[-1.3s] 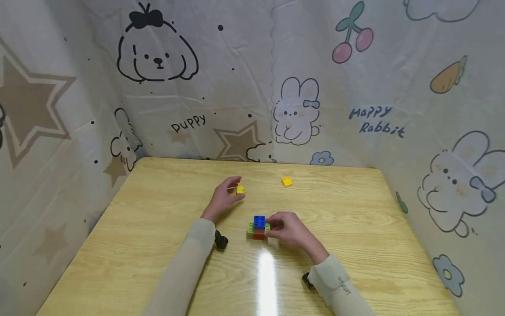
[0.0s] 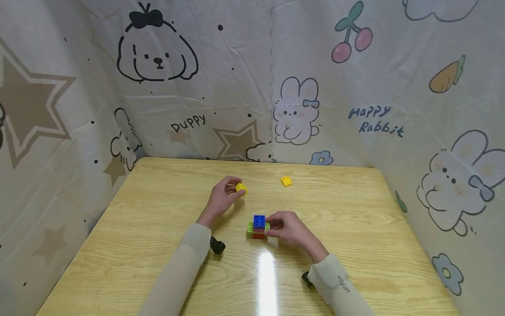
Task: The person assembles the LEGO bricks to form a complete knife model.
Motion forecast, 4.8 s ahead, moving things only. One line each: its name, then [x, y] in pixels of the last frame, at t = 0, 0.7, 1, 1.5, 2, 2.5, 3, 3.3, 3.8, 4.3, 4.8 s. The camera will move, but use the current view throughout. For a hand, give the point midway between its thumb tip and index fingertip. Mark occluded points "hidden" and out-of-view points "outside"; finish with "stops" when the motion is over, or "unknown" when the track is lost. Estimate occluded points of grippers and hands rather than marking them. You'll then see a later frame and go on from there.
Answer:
yellow square LEGO brick: [241, 188] [248, 193] [250, 195] [252, 201] [255, 209] [258, 216] stops
left hand: [243, 185] [248, 192] [249, 194] [252, 200] [255, 208] [258, 214] [259, 216] stops

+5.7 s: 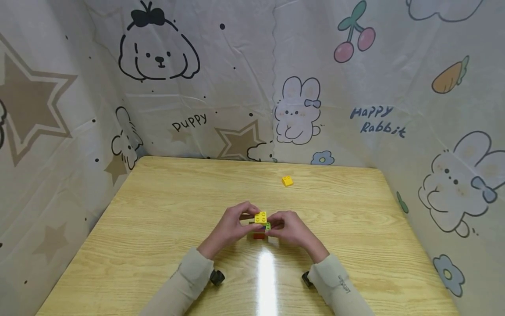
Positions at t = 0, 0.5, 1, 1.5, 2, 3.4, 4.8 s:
right hand: [264, 227] [264, 226] [264, 226] [264, 226] [264, 226] [287, 176] [276, 182]

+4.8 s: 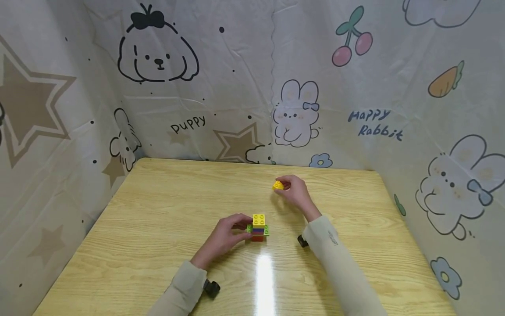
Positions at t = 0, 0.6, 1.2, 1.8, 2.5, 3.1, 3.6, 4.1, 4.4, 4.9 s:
yellow sloped LEGO brick: [278, 185] [272, 194] [265, 207] [261, 213] stops
right hand: [275, 184] [268, 193] [260, 207] [256, 213] [255, 215] stops

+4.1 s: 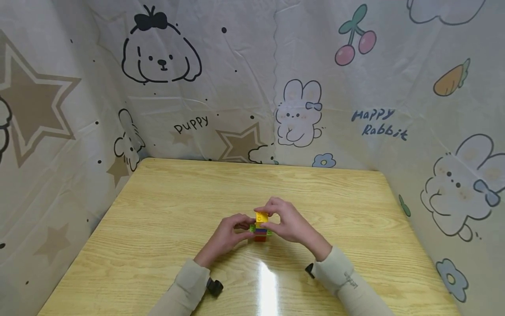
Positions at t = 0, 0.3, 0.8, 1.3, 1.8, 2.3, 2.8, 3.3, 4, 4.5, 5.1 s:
yellow square LEGO brick: [260, 226] [260, 226] [260, 226] [260, 226] [261, 226] [261, 226] [262, 225] [261, 221] [262, 213] [262, 205] [261, 199]
yellow sloped LEGO brick: [262, 217] [262, 217] [262, 217] [262, 216] [262, 216] [262, 216] [262, 216] [262, 211] [262, 204] [262, 198] [261, 193]
multicolored LEGO knife assembly: [260, 233] [261, 233] [261, 233] [260, 233] [261, 233] [261, 233] [261, 233] [261, 230] [261, 226] [261, 221] [261, 216]
left hand: [255, 226] [256, 227] [255, 227] [256, 226] [256, 226] [256, 226] [256, 226] [256, 223] [256, 218] [256, 213] [256, 209]
right hand: [257, 217] [257, 217] [257, 217] [263, 217] [266, 227] [266, 228] [266, 227] [265, 224] [265, 220] [265, 215] [266, 210]

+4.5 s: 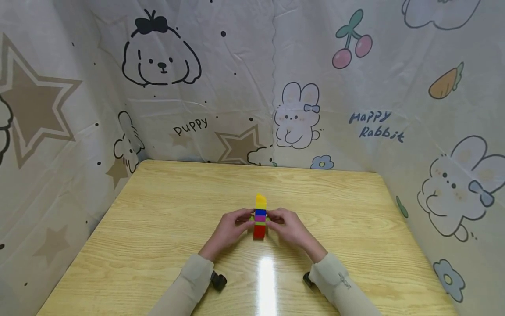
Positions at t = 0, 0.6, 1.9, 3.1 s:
left hand: [255, 214] [255, 210] [256, 210] [248, 204]

